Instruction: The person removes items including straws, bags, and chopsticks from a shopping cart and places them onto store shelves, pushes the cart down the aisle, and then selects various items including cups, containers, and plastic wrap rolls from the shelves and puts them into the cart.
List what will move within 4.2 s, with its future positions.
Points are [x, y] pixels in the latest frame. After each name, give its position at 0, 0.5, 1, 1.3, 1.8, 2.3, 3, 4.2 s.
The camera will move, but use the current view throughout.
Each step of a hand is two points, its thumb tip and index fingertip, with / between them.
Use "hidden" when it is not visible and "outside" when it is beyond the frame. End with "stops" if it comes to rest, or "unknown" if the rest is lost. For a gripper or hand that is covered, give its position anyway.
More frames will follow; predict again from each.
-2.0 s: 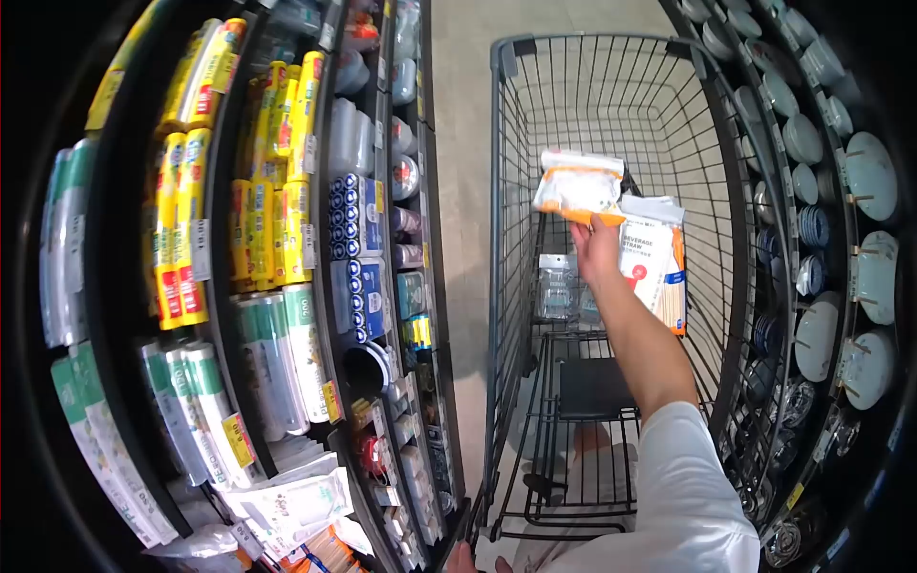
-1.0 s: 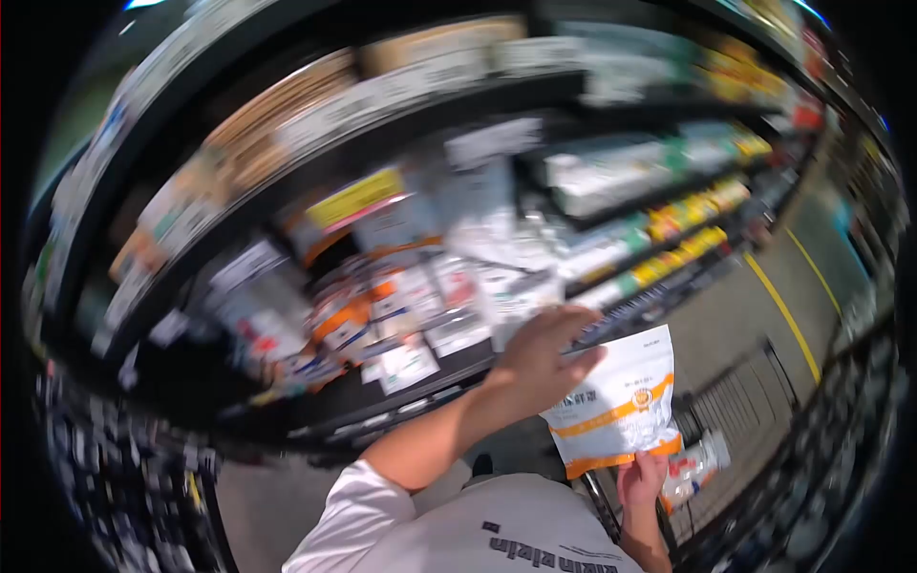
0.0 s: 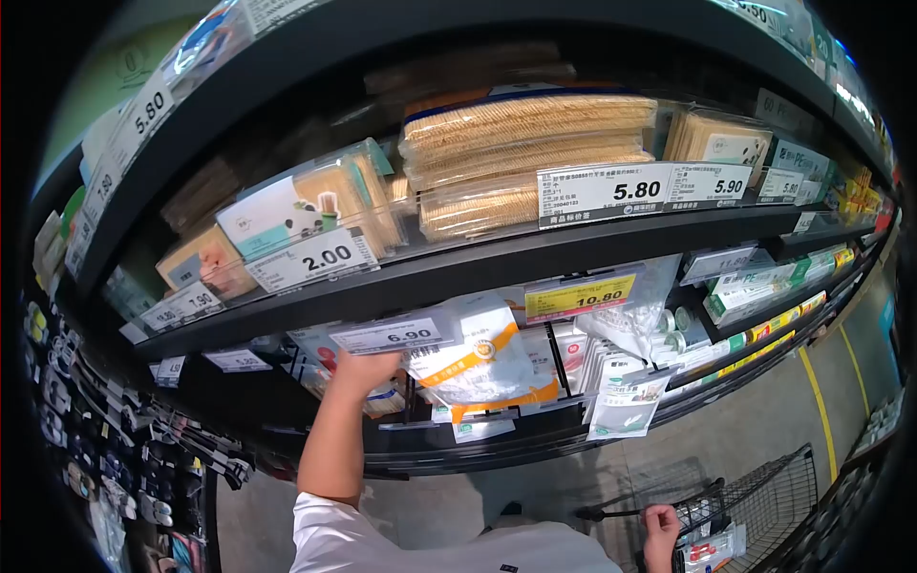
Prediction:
white and orange bag of food covers: [476, 358] [469, 360] [478, 336] [468, 350] [455, 351] [443, 321] [438, 274] [438, 274]
pack of beverage straws: [712, 549] [712, 549] [712, 549] [712, 549] [712, 549] [712, 549] [712, 549] outside
wire shopping cart: [738, 523] [738, 523] [738, 523] [738, 523] [738, 523] [738, 523] [738, 523] outside
left hand: [403, 338]/[405, 321] [377, 328]/[369, 308] [380, 325]/[370, 300] [383, 322]/[376, 296] [373, 308]/[374, 273] [387, 273]/[392, 251] [461, 394]/[448, 365] outside
right hand: [650, 510]/[650, 513] [654, 530]/[653, 532] [649, 532]/[649, 535] [649, 532]/[648, 536] [649, 533]/[649, 537] [648, 535]/[648, 538] [674, 572]/outside outside

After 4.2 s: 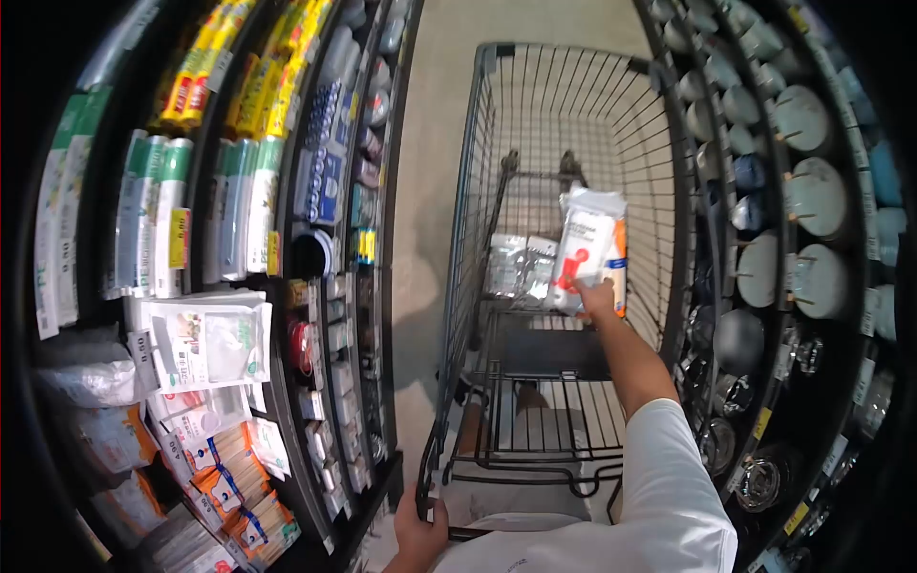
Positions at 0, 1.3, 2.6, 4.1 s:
pack of beverage straws: [585, 251] [570, 234] outside outside
wire shopping cart: [562, 279] [525, 312] [554, 311] [554, 311]
left hand: [439, 499]/[423, 482] [446, 519]/[433, 502] outside outside
right hand: [571, 278]/[602, 280] [562, 253]/[566, 248] outside outside

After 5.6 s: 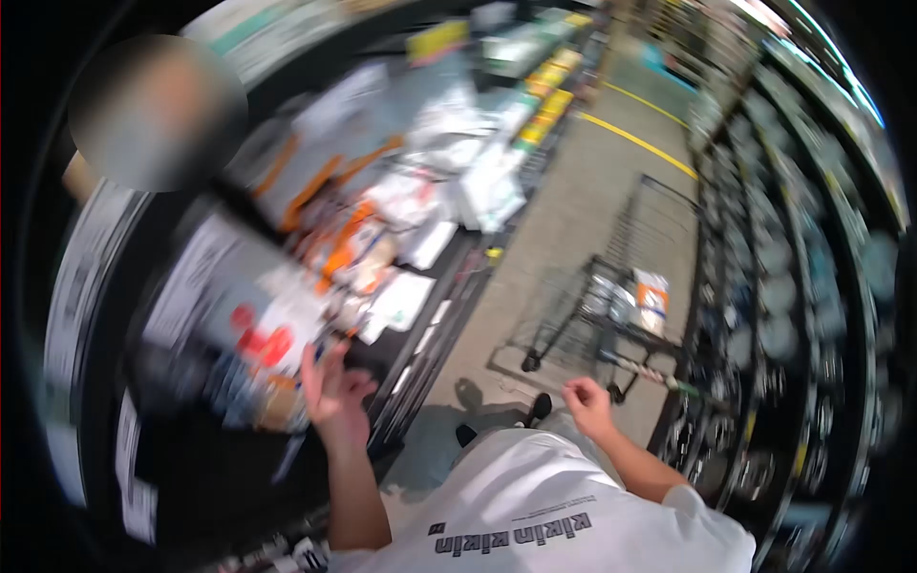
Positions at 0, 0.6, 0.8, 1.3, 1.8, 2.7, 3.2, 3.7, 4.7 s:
clear pack of plastic forks: hidden [625, 304] [625, 304] [615, 301] [606, 299] [705, 261] [619, 372] [463, 398] [199, 434]
clear pack of plastic spoons: hidden [602, 296] [602, 296] [602, 296] [599, 301] [709, 273] [606, 403] [455, 428] [516, 445]
wire shopping cart: [638, 294] [638, 294] [638, 294] [635, 279] [624, 275] [652, 276] [612, 302] [586, 338] [586, 338]
left hand: [331, 361]/[311, 347] [567, 374]/[543, 354] [605, 351]/[588, 329] [612, 337]/[601, 326] [613, 335]/[603, 318] [618, 337]/[607, 316] [591, 352]/[588, 346] [412, 394]/[427, 366] [157, 469]/[148, 458]
right hand: [565, 389]/[566, 388] [674, 321]/[673, 321] [651, 309]/[655, 307] [605, 288]/[614, 284] [617, 285]/[618, 288] [722, 251]/[722, 244] [648, 349]/[659, 351] [465, 364]/[467, 358] [548, 376]/[549, 374]

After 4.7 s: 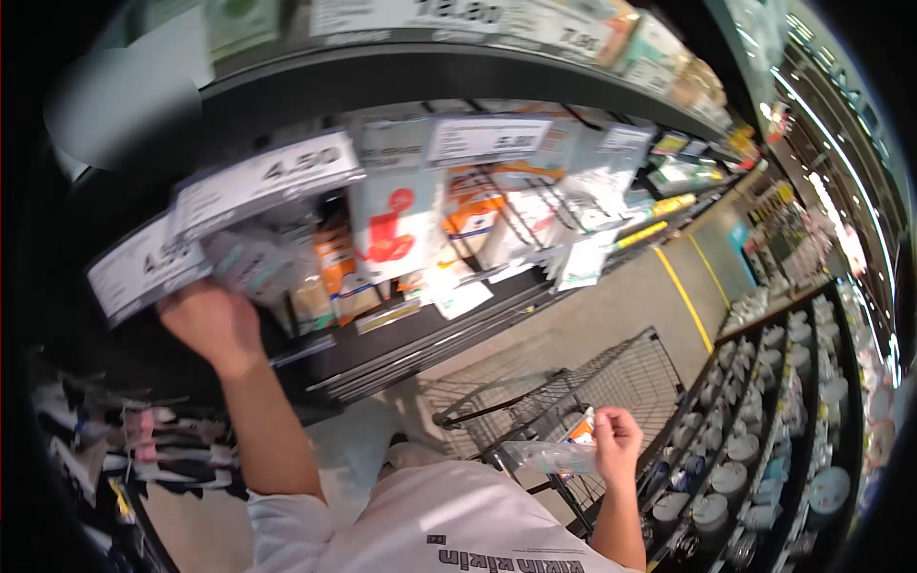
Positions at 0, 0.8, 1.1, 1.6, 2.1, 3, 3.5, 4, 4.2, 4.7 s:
clear pack of plastic spoons: [552, 456] [561, 449] [559, 452] [565, 449] [570, 443] [519, 433] [340, 298] [309, 234] [304, 230] [299, 211]
left hand: [180, 252]/[175, 233] [154, 256]/[157, 231] [149, 255]/[160, 225] [180, 237]/[175, 226] [365, 369]/[315, 336] [532, 427]/[531, 413] [309, 263]/[303, 254] [248, 194]/[225, 183] [236, 185]/[226, 166] [278, 203]/[234, 183]
right hand: [596, 416]/[595, 416] [590, 424]/[587, 426] [590, 421]/[588, 420] [592, 420]/[591, 420] [584, 419]/[587, 416] [533, 430]/[531, 422] [539, 452]/[543, 444] [536, 493]/[537, 493] stops

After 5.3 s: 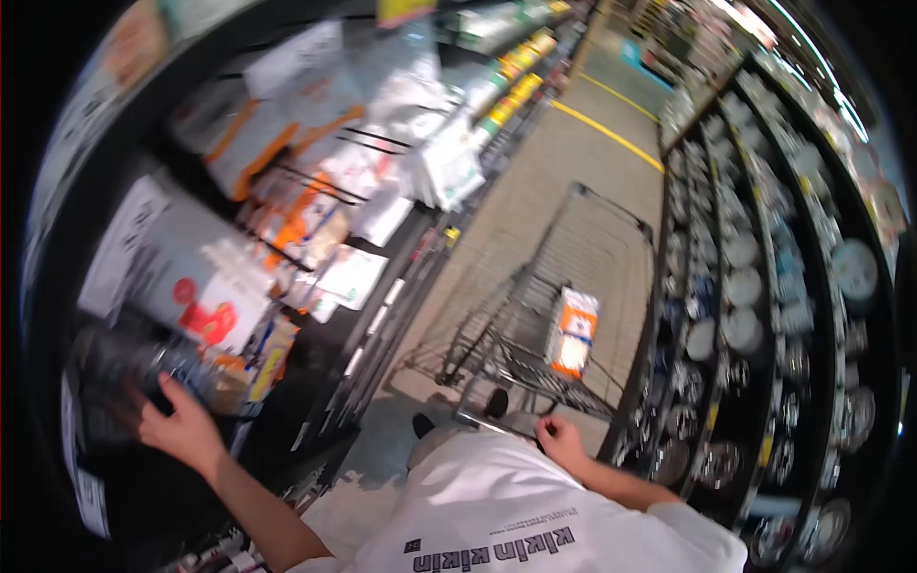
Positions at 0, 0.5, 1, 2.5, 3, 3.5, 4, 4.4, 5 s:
orange pack of chopsticks: [573, 334] [573, 334] [586, 324] [467, 327] [346, 374] [299, 366] [284, 358] [266, 356] [266, 349]
wire shopping cart: [566, 315] [566, 315] [600, 282] [590, 285] stops
left hand: [157, 375]/[121, 371] [455, 384]/[452, 367] [527, 388]/[529, 374] [424, 376]/[395, 320] [318, 381]/[322, 374] [279, 376]/[276, 367] [255, 364]/[256, 358] [246, 357]/[234, 351] [421, 447]/[413, 440]
right hand: [537, 426]/[540, 428] [566, 391]/[565, 392] [582, 335]/[603, 338] [484, 372]/[479, 330] [448, 390]/[443, 360] [512, 384]/[515, 376] [512, 378]/[516, 371] [513, 377]/[518, 371] [602, 331]/[606, 330]

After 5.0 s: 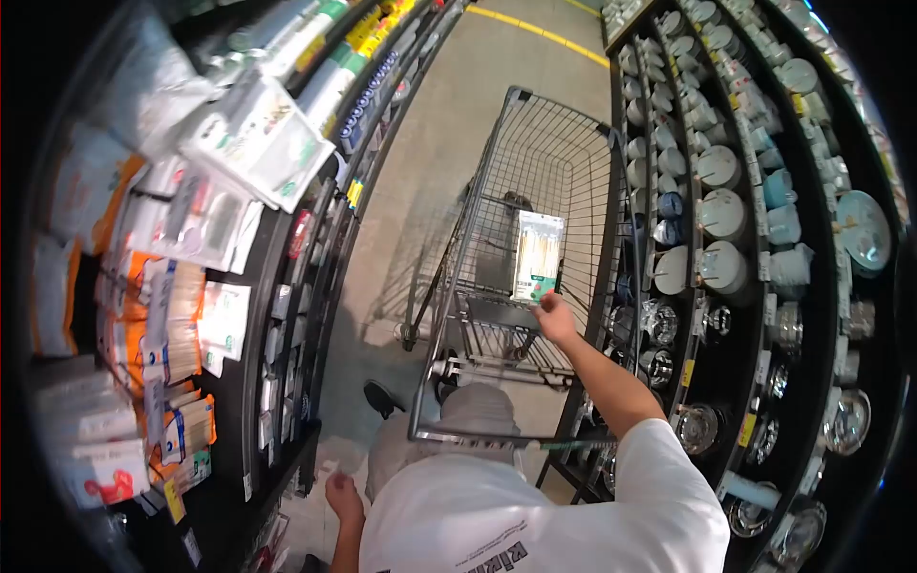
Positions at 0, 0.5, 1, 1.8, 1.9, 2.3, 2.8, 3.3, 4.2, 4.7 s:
white and green pack of chopsticks: [537, 258] [537, 252] [526, 251] [379, 409] [307, 481] [312, 486] [242, 513] [206, 527] [201, 520] [192, 521]
left hand: [349, 480]/[341, 472] [393, 523]/[391, 522] [388, 514]/[387, 513] [244, 508]/[188, 454] [232, 521]/[199, 471] [263, 517]/[254, 500] [230, 517]/[226, 511] [205, 537]/[204, 535] [197, 528]/[193, 527] [183, 536]/[183, 529]
right hand: [533, 310]/[540, 304] [529, 277]/[552, 281] [521, 270]/[524, 267] [401, 487]/[399, 458] [361, 509]/[351, 483] [359, 504]/[350, 484] [387, 466]/[380, 448] [424, 409]/[433, 415] stops

